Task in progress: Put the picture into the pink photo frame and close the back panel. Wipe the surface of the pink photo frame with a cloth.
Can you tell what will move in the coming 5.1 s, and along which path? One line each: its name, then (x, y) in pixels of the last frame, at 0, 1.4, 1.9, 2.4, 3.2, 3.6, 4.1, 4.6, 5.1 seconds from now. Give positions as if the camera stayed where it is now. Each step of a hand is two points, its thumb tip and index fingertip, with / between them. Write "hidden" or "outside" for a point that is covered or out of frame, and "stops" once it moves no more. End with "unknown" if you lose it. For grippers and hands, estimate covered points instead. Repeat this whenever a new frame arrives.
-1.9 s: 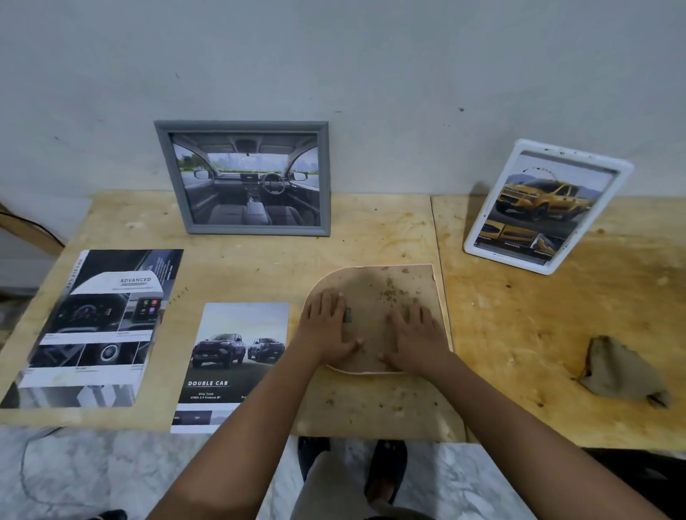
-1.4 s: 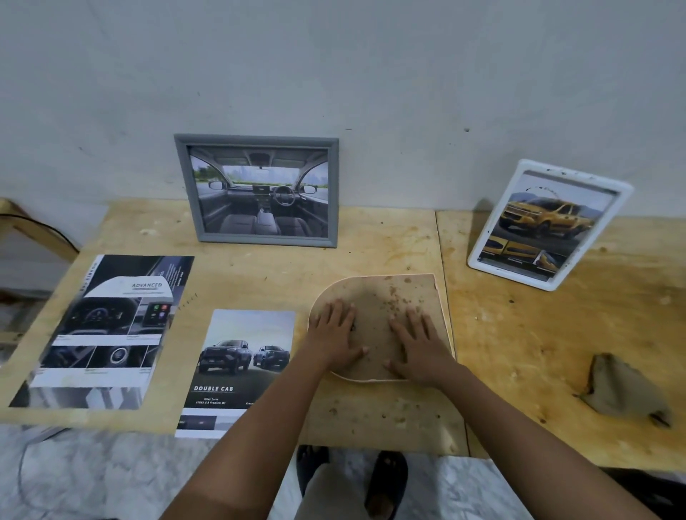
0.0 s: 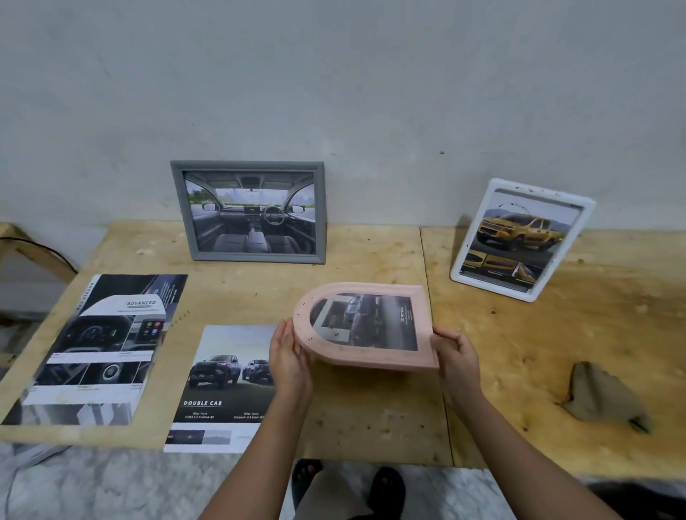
pink arched photo frame: (367, 325) (366, 350) (368, 352) (367, 353) (367, 350) (365, 353) (363, 347) (364, 347) (363, 334)
olive-brown cloth: (603, 398) (608, 397) (603, 390) (582, 386) (378, 292) (346, 282) (325, 287) (302, 316) (300, 332)
left hand: (294, 330)/(288, 322) (308, 362)/(303, 344) (310, 372)/(302, 353) (308, 373)/(302, 353) (308, 349)/(301, 326) (309, 351)/(303, 321) (307, 351)/(302, 322) (306, 349)/(302, 321) (283, 341)/(296, 329)
right hand: (432, 337)/(432, 331) (538, 376)/(548, 367) (569, 397)/(598, 405) (569, 396)/(580, 402) (387, 295)/(388, 287) (352, 286)/(355, 281) (332, 293)/(334, 292) (311, 325)/(306, 323) (310, 340)/(311, 342)

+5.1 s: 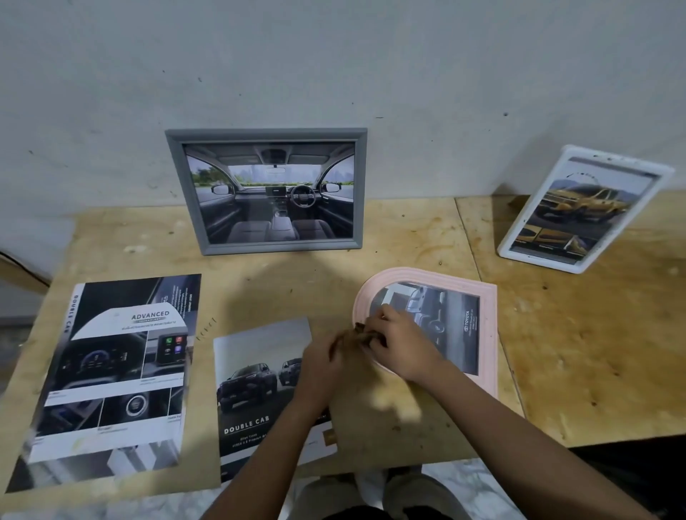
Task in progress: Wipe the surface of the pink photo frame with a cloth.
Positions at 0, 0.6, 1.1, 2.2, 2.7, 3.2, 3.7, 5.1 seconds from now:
olive-brown cloth: (363, 333) (382, 324) (360, 332) (470, 348) (398, 363) (401, 367) (449, 374) (491, 344)
left hand: (338, 343)/(350, 327) (360, 302)/(360, 295) (359, 301)/(357, 293) (361, 310)/(356, 305) (364, 332)/(353, 303) (367, 333)/(355, 305) (368, 333)/(355, 305) (373, 345)/(353, 337)
right hand: (374, 340)/(370, 340) (389, 323)/(377, 321) (366, 341)/(360, 336) (484, 349)/(464, 341) (381, 396)/(380, 363) (392, 388)/(388, 364) (455, 385)/(445, 361) (499, 344)/(499, 349)

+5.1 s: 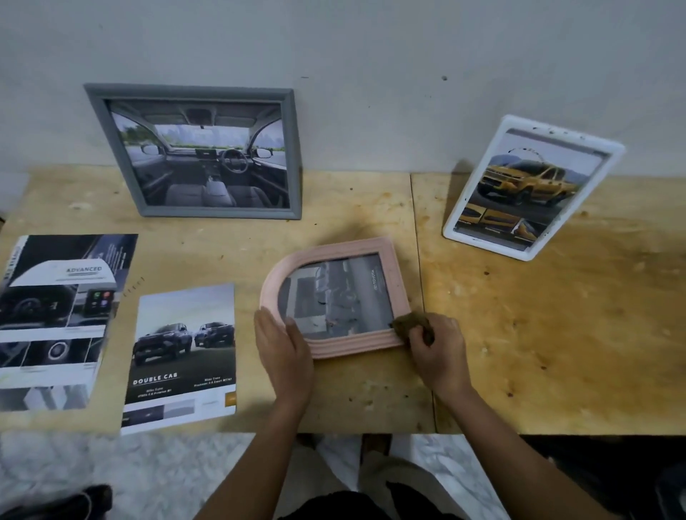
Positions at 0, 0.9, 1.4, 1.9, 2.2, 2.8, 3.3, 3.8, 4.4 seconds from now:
olive-brown cloth: (412, 326) (384, 316) (369, 259) (306, 265) (284, 273) (272, 286) (355, 273) (336, 283) (295, 285)
left hand: (286, 317)/(272, 307) (280, 306)/(263, 297) (282, 302)/(262, 293) (277, 306)/(262, 293) (276, 311)/(261, 296) (263, 320)/(249, 298) (258, 309)/(246, 293) (269, 304)/(259, 283) (268, 304)/(258, 284)
right hand: (419, 327)/(418, 332) (392, 316)/(395, 290) (378, 262)/(380, 248) (308, 277)/(307, 263) (293, 275)/(287, 265) (283, 288)/(270, 265) (374, 254)/(365, 250) (344, 285)/(353, 269) (307, 305)/(299, 282)

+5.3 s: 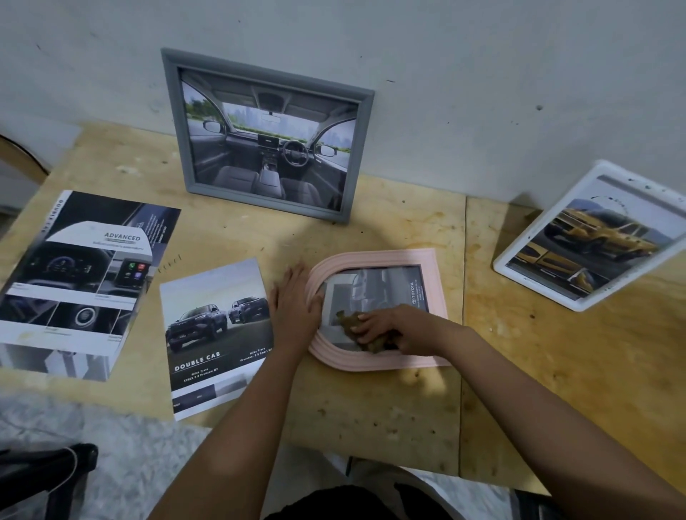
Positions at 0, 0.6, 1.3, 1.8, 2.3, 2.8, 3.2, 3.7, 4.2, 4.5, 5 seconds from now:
pink arched photo frame: (375, 309) (372, 305) (374, 308) (379, 300) (394, 286) (419, 269) (413, 262) (400, 262) (400, 244) (398, 236) (394, 228)
olive-brown cloth: (362, 329) (405, 299) (517, 327) (530, 346) (530, 346) (530, 346) (530, 346) (507, 330) (435, 308) (432, 323) (425, 329)
Double Cab truck picture: (218, 336) (220, 336) (216, 332) (212, 321) stops
left hand: (317, 288)/(304, 263) (316, 289)/(305, 267) (302, 292)/(295, 279) (319, 291)/(316, 280) (332, 215)/(357, 232) (357, 234)/(383, 251) (355, 207)/(383, 241) (352, 234)/(365, 250) (362, 228)/(382, 243) (362, 218)/(381, 228) (360, 216)/(366, 223)
right hand: (385, 340)/(359, 335) (419, 317)/(398, 289) (487, 346)/(502, 311) (444, 328)/(446, 316) (451, 318)/(455, 304) (445, 331)/(453, 305) (476, 309)/(476, 303) (493, 344)/(509, 324) (439, 324)/(428, 302) (438, 317)/(429, 306) (435, 316)/(427, 307)

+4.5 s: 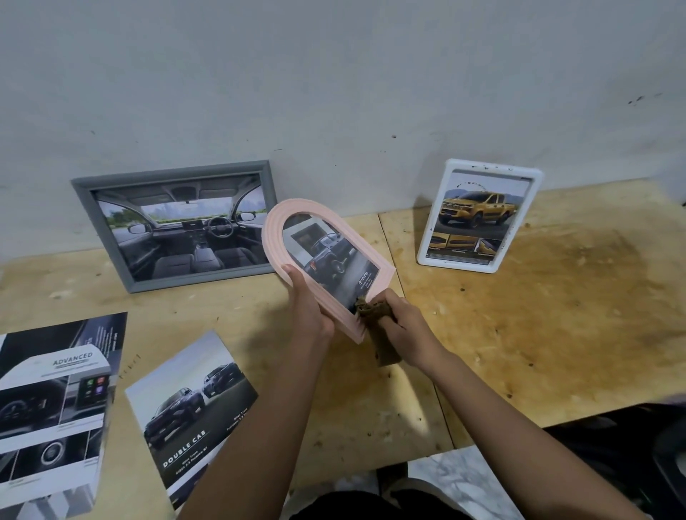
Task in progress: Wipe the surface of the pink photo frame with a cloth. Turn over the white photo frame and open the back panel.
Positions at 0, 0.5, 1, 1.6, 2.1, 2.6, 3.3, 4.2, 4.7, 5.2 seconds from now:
pink arched photo frame: (327, 265) (322, 260) (325, 260) (348, 264) (355, 225) (344, 208) (341, 203) (343, 197) stops
olive-brown cloth: (377, 325) (373, 332) (453, 311) (451, 328) stops
white photo frame: (478, 217) (478, 217) (478, 217) (478, 217) (478, 217) (478, 217) (478, 217) (483, 226) (408, 256) (345, 334)
brown back panel with stand: hidden hidden hidden hidden hidden hidden hidden hidden (419, 254) (345, 332)
left hand: (290, 261)/(312, 264) (288, 260)/(298, 264) (274, 260)/(293, 267) (289, 246)/(320, 253) (301, 203)/(311, 207) (293, 186)/(302, 186) (296, 193)/(280, 177) (449, 167)/(454, 174) (361, 196)/(373, 198) (278, 283)/(289, 292)
right hand: (380, 318)/(370, 311) (374, 317)/(367, 312) (467, 299)/(463, 298) (424, 272)/(427, 256) (403, 239)/(401, 227) (389, 214)/(389, 205) (397, 234)/(404, 214) (491, 276)/(495, 270) (456, 304)/(455, 301) (406, 372)/(403, 370)

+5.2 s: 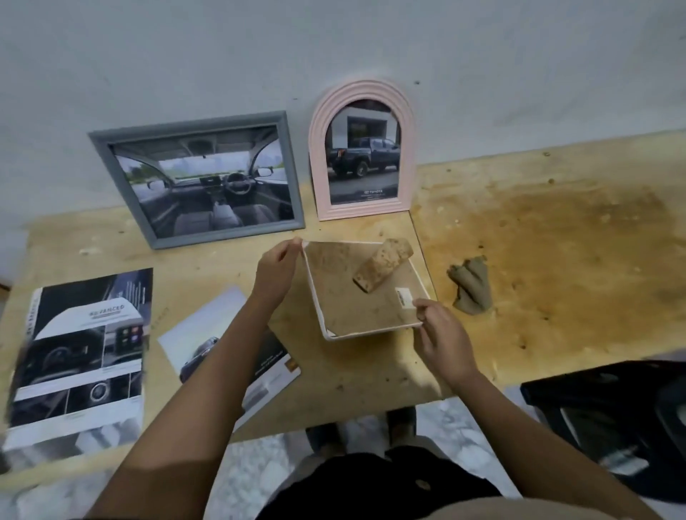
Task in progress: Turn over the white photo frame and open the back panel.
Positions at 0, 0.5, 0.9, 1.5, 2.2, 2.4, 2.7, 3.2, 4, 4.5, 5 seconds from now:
white photo frame: (364, 289) (373, 312) (373, 311) (374, 311) (375, 311) (376, 312) (380, 316) (377, 316) (378, 334) (385, 318) (382, 323)
brown back panel with stand: (364, 287) (373, 311) (373, 310) (375, 311) (375, 311) (376, 312) (381, 316) (379, 315) (378, 286) (534, 251) (543, 285)
left hand: (299, 240)/(309, 249) (313, 274)/(312, 269) (330, 319)/(311, 298) (348, 354)/(308, 323) (348, 354)/(309, 327) (349, 352)/(311, 326) (350, 352)/(316, 334) (353, 361)/(309, 320) (352, 364)/(314, 322) (361, 359)/(315, 313) (358, 364)/(313, 317)
right hand: (423, 326)/(420, 324) (422, 352)/(416, 344) (390, 313)/(387, 306) (338, 328)/(313, 277) (331, 327)/(306, 278) (326, 306)/(307, 276) (327, 305)/(317, 285) (327, 321)/(319, 291) (347, 237)/(371, 214) (546, 299)/(541, 289) (501, 311)/(498, 309)

